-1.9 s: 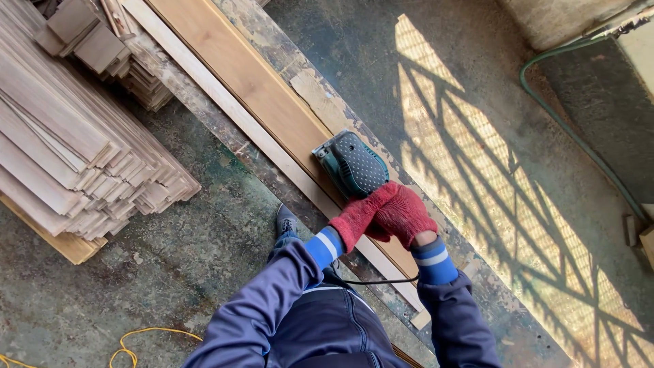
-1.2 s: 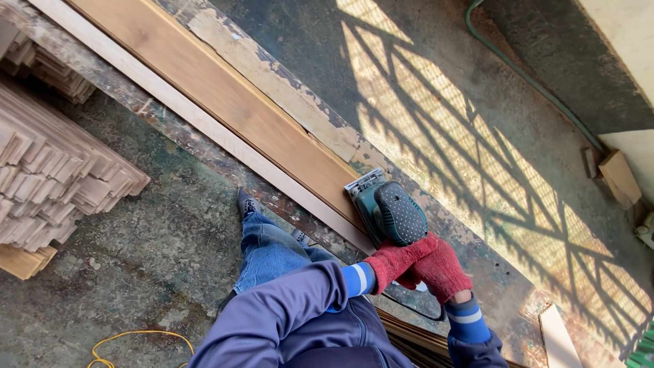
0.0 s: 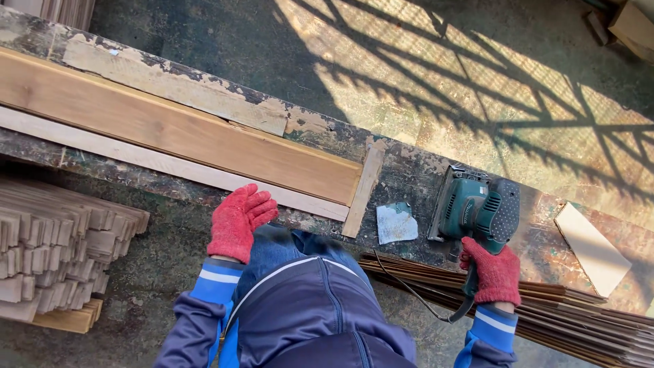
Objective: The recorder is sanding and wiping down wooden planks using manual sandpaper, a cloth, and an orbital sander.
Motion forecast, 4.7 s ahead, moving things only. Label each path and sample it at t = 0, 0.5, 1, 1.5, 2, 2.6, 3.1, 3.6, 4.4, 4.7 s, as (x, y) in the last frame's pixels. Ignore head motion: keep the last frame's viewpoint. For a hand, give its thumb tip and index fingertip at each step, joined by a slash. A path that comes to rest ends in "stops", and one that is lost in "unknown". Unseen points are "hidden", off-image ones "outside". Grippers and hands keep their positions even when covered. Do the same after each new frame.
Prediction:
small pale blue sandpaper piece: (396, 223) (399, 230) (353, 204) (335, 194) (335, 178) (352, 213) (313, 199) (253, 159) (341, 164) (265, 169)
left hand: (245, 189)/(253, 187) (201, 171)/(205, 166) (95, 88)/(68, 57) (112, 82)/(98, 47) (117, 88)/(101, 55) stops
right hand: (453, 239)/(470, 247) (369, 238)/(402, 221) (317, 197)/(338, 184) (295, 182)/(320, 172) (304, 173)/(328, 160) (318, 202)/(337, 191) (268, 191)/(299, 180) (222, 164)/(256, 145) (309, 165)/(341, 160) (244, 174)/(280, 170)

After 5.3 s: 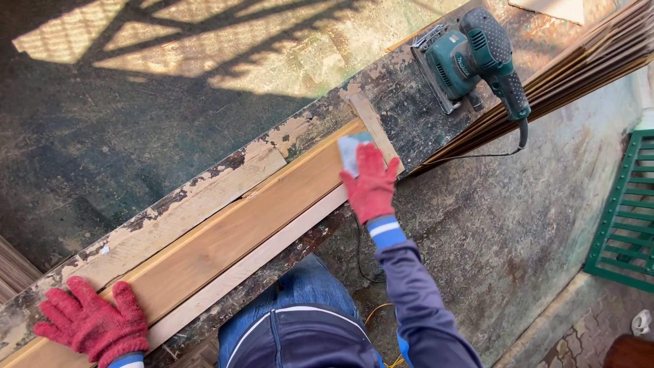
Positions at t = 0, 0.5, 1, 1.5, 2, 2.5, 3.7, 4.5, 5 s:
small pale blue sandpaper piece: (356, 152) (358, 149) (363, 153) (355, 165) (304, 209) (330, 192) (341, 195) (309, 185) (315, 171)
right hand: (339, 176)/(359, 147) (340, 172)/(359, 146) (343, 177)/(364, 153) (336, 188)/(356, 163) (357, 183)/(380, 157) (331, 204)/(325, 183) (347, 203)/(337, 186) (291, 200)/(292, 180) (296, 187)/(301, 165)

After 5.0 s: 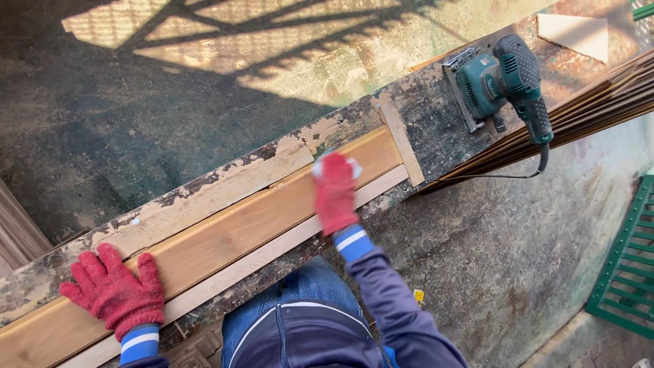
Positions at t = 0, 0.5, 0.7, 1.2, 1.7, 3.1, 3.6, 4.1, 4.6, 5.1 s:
small pale blue sandpaper piece: (335, 167) (359, 152) (315, 190) (311, 191) (323, 177) (362, 188) (350, 189) (368, 177) (334, 185) (347, 167)
right hand: (316, 179)/(324, 158) (338, 164)/(348, 143) (311, 198)/(308, 181) (312, 199)/(305, 181) (326, 187)/(313, 176) (348, 202)/(352, 181) (338, 205)/(339, 183) (348, 190)/(360, 170) (318, 202)/(320, 181) (329, 181)/(335, 160)

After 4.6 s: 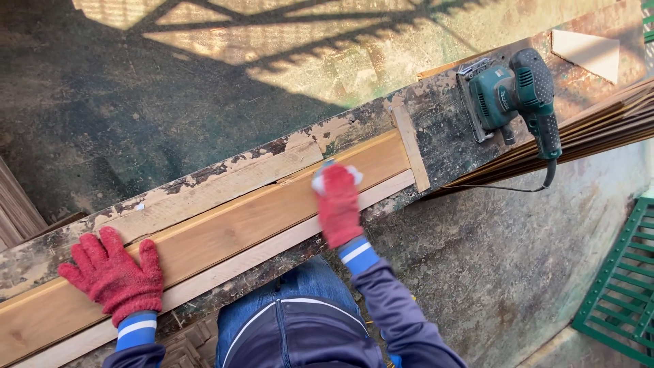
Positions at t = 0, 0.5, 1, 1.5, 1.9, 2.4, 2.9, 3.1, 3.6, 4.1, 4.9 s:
small pale blue sandpaper piece: (334, 177) (348, 160) (386, 145) (401, 160) (196, 239) (155, 266) (138, 280) (211, 260) (85, 304) (118, 287) (105, 260)
left hand: (148, 241)/(104, 230) (146, 240)/(104, 230) (147, 241)/(104, 230) (144, 244)/(98, 233) (137, 235)/(92, 224) outside outside outside outside outside outside
right hand: (317, 193)/(320, 172) (330, 172)/(337, 152) (364, 156)/(372, 136) (383, 170)/(390, 155) (204, 266)/(183, 244) (170, 288)/(134, 275) (159, 301)/(117, 291) (214, 291)/(175, 279) (111, 321)/(77, 311) (135, 308)/(98, 299) (123, 285)/(85, 271)

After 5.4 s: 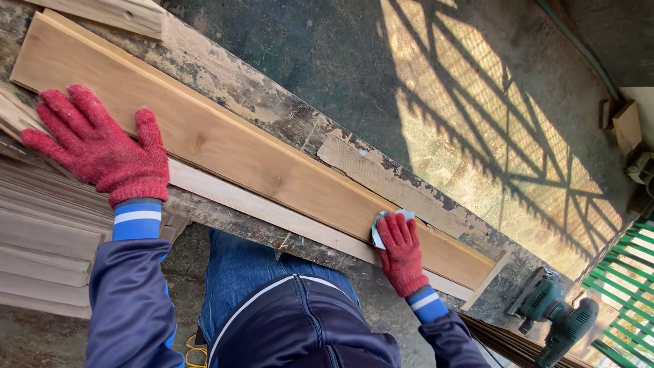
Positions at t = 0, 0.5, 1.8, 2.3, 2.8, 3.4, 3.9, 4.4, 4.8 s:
small pale blue sandpaper piece: (390, 228) (296, 165) (318, 205) (357, 237) (68, 66) (78, 82) (241, 175) (215, 150) (103, 54)
left hand: (147, 112)/(78, 85) (140, 114)/(76, 94) (140, 112)/(70, 91) (68, 82)/(42, 63) (78, 89)/(62, 78) (76, 96)/(62, 85) (63, 106)/(67, 95) (45, 95)/(36, 84) (38, 80)/(26, 68)
right hand: (370, 243)/(374, 217) (289, 192)/(288, 159) (310, 227)/(304, 199) (335, 259)/(333, 229) (57, 118)/(44, 67) (68, 133)/(57, 84) (229, 200)/(215, 170) (206, 177)/(188, 144) (88, 92)/(69, 51)

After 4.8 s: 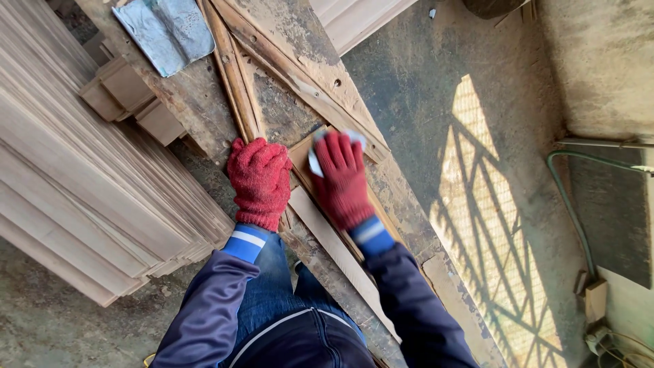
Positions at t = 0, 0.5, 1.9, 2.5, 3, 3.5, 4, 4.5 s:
small pale blue sandpaper piece: (335, 149) (387, 243) (354, 226) (398, 265) (321, 111) (366, 223) (386, 255) (323, 161)
left hand: (288, 154)/(290, 147) (286, 154)/(289, 146) (286, 156)/(285, 143) (274, 136)/(275, 121) (271, 135)/(271, 112) (275, 132)/(277, 111) (274, 132)/(276, 110) (276, 136)/(277, 115)
right hand: (304, 165)/(315, 140) (359, 256)/(370, 237) (326, 252)/(335, 214) (372, 287)/(382, 254) (293, 153)/(303, 104) (334, 253)/(346, 213) (359, 285)/(365, 244) (302, 209)/(308, 156)

